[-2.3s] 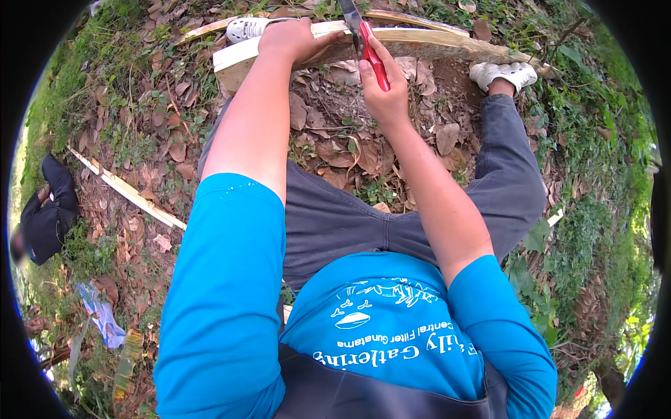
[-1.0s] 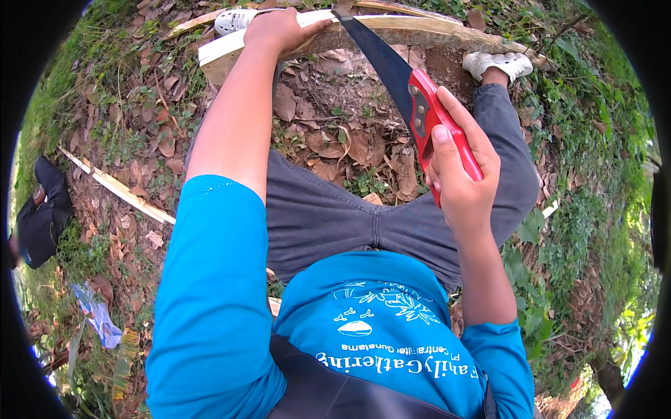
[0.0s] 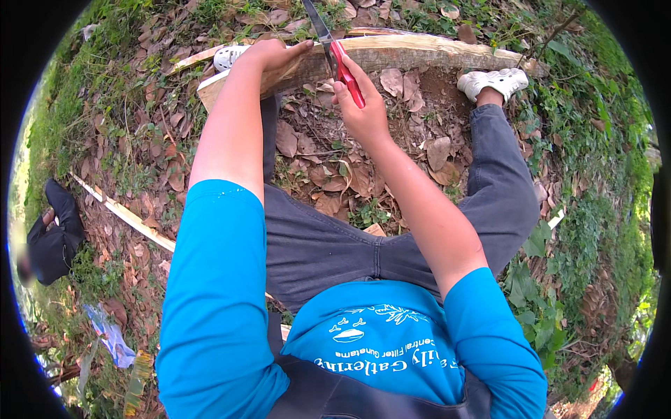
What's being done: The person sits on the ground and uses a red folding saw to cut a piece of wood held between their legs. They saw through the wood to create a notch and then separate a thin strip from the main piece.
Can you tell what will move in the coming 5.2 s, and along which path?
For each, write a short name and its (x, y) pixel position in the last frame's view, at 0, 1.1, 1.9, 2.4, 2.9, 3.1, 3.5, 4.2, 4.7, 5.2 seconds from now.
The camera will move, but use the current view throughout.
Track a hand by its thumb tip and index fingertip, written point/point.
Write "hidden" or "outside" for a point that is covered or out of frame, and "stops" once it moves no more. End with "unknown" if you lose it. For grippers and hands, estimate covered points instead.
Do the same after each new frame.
red-handled hand saw: (333, 52) (346, 40) (379, 104) (344, 40) (375, 90) (344, 37) (389, 111) (350, 51) (345, 67) (460, 106)
long bark-covered wood plank: (377, 52) (391, 52) (379, 55) (396, 54) (377, 56) (409, 55) (376, 54) (401, 51) (383, 54) (371, 49)
left hand: (310, 45)/(281, 58) (298, 99)/(293, 51) (321, 58)/(285, 56) (323, 58)/(286, 51) (318, 61)/(281, 53) (327, 61)/(290, 51) (316, 61)/(278, 51) (323, 62)/(282, 49) (320, 62)/(280, 54) (314, 74)/(285, 51)
right hand: (335, 84)/(342, 58) (347, 54)/(355, 36) (393, 130)/(400, 102) (349, 46)/(357, 34) (386, 89)/(388, 73) (348, 24)/(350, 19) (404, 132)/(408, 103) (355, 59)/(360, 40) (345, 109)/(363, 79) (492, 151)/(494, 123)

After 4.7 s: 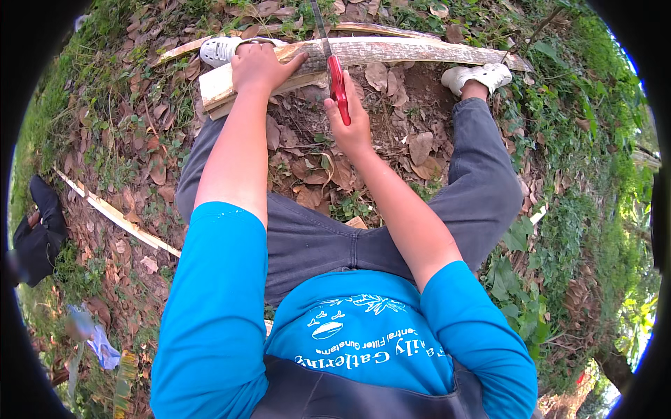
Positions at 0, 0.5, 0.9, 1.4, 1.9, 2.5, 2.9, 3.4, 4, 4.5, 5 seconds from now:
red-handled hand saw: (330, 61) (444, 99) (561, 212) hidden hidden (447, 155) stops
long bark-covered wood plank: (369, 49) (357, 44) (387, 36) (394, 84) (406, 101) (401, 87) (387, 88) (393, 88) (390, 93) (402, 90) (410, 89)
left hand: (305, 55)/(266, 47) (299, 67)/(270, 44) (290, 75)/(279, 28) (323, 132)/(300, 90) (330, 160)/(311, 122) (338, 173)/(310, 142) (338, 168)/(315, 139) (348, 158)/(325, 127) (332, 69)/(324, 78) (393, 92)/(374, 84) (392, 103)/(382, 93)
right hand: (328, 101)/(348, 72) (475, 144)/(477, 117) (547, 224)/(551, 219) (445, 227)/(450, 222) (501, 228)/(498, 222) (517, 224)/(512, 215) (607, 174)/(601, 156) (460, 55)/(451, 47) (515, 86)/(511, 81) (427, 72)/(423, 85) (420, 71)/(425, 85)

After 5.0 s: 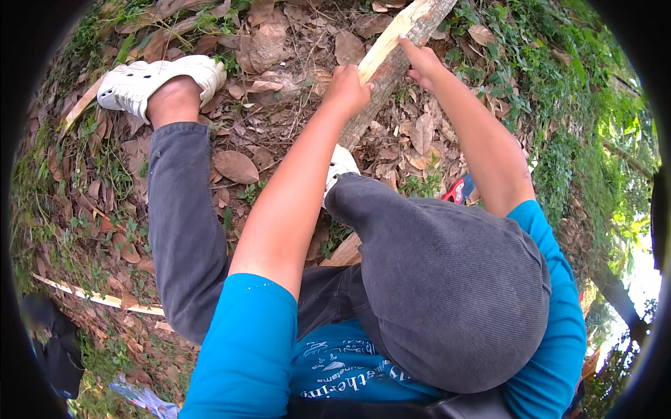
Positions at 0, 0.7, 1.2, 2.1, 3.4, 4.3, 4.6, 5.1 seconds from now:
long bark-covered wood plank: (388, 61) (390, 47) (397, 41) (400, 34) (422, 31) (408, 43) (424, 46) (405, 49)
left hand: (370, 86)/(353, 72) (385, 74)/(362, 54) (390, 73)/(366, 54) (387, 73)/(365, 55) (398, 74)/(377, 55) (395, 76)/(374, 58) (408, 77)/(392, 57) (395, 75)/(378, 60)
right hand: (397, 35)/(401, 47) (406, 26)/(400, 34) (403, 26)/(408, 46) (397, 28)/(405, 42) (416, 32)/(420, 45) (407, 37)/(410, 42) (433, 37)/(436, 43) (411, 37)/(411, 42)

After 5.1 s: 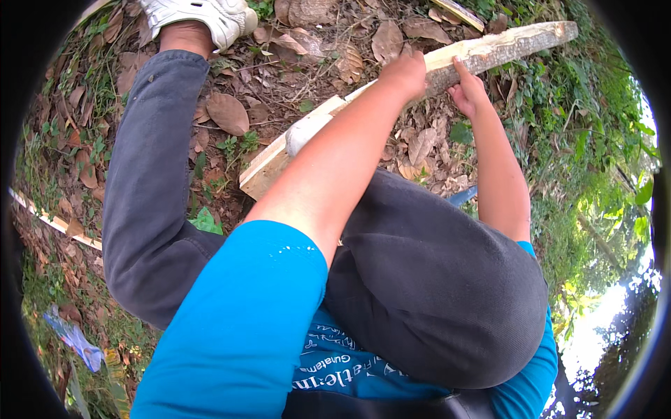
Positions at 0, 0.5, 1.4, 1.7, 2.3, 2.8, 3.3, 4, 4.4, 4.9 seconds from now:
long bark-covered wood plank: (446, 65) (457, 68) (601, 172) (581, 218) (35, 250) (67, 225) (53, 244) stops
short wood block: hidden hidden (304, 179) (304, 179) (304, 179) (304, 179) (304, 179) (304, 124) (337, 113) (379, 201)
left hand: (423, 84)/(412, 63) (426, 86)/(416, 66) (546, 193)/(582, 112) (464, 215)/(474, 92) (120, 299)/(82, 310) (148, 251)/(124, 271) (269, 205)/(229, 155) (305, 152)/(266, 93) (314, 165)/(279, 43) (276, 260)/outside
right hand: (454, 57)/(450, 61) (466, 59)/(468, 73) (611, 197)/(601, 165) (589, 215)/(577, 163) (533, 285)/(529, 262) (524, 292)/(519, 271) (529, 308)/(529, 281) (557, 323)/(558, 290) (563, 310)/(565, 282) (517, 175)/(510, 164)

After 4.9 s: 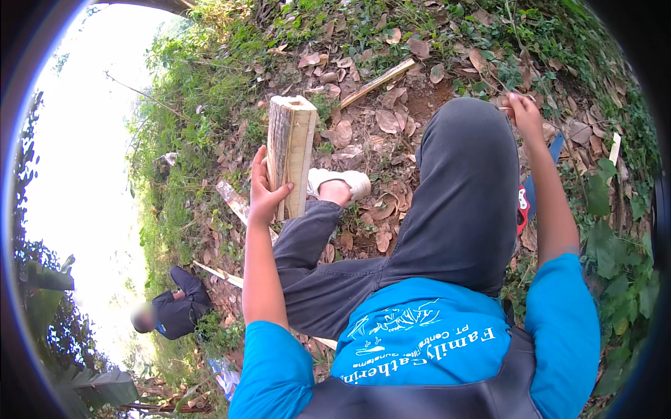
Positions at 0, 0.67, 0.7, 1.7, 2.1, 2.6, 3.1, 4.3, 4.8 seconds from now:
red-handled hand saw: (527, 197) hidden hidden (510, 36) (307, 139) (331, 154) (334, 150) (315, 166) (316, 166)
short wood block: (290, 155) (351, 182) (350, 184) (339, 181) (342, 187) (337, 186) (338, 183) (327, 196) (329, 201)
left hand: (293, 184)/(265, 145) (345, 194)/(338, 174) (344, 195)/(338, 175) (339, 186)/(329, 168) (342, 195)/(334, 186) (348, 191)/(327, 181) (347, 187)/(327, 180) (340, 184)/(321, 179) (344, 188)/(325, 182)
right hand: (509, 93)/(505, 95) (381, 141)/(384, 138) (380, 140)/(383, 137) (541, 77)/(535, 69) (342, 153)/(353, 162) (351, 173)/(366, 182) (355, 172)/(371, 182) (344, 181)/(359, 188) (345, 180)/(360, 188)

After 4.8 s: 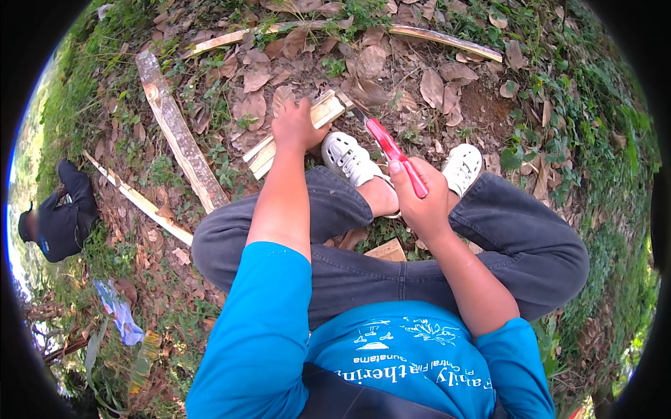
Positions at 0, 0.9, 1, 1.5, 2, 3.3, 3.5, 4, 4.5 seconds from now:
red-handled hand saw: (373, 127) (374, 124) (372, 125) (359, 142) (374, 120) (581, 239) (570, 205) (428, 156) (384, 150)
short wood block: (296, 131) (296, 130) (295, 130) (296, 131) (300, 127) (299, 138) (299, 140) (312, 107) (328, 121)
left hand: (327, 126)/(304, 105) (328, 123)/(303, 104) (327, 123)/(303, 102) (328, 123)/(303, 105) (326, 112)/(299, 98) (399, 161)/(392, 137) (361, 156)/(343, 123) (317, 123)/(294, 96) (324, 96)/(309, 108)
right hand: (391, 164)/(401, 184) (390, 156)/(397, 178) (388, 158)/(395, 178) (371, 180)/(384, 192) (392, 148)/(407, 172) (601, 256)/(574, 249) (577, 228)/(554, 222) (458, 213)/(444, 205) (399, 189)/(406, 201)

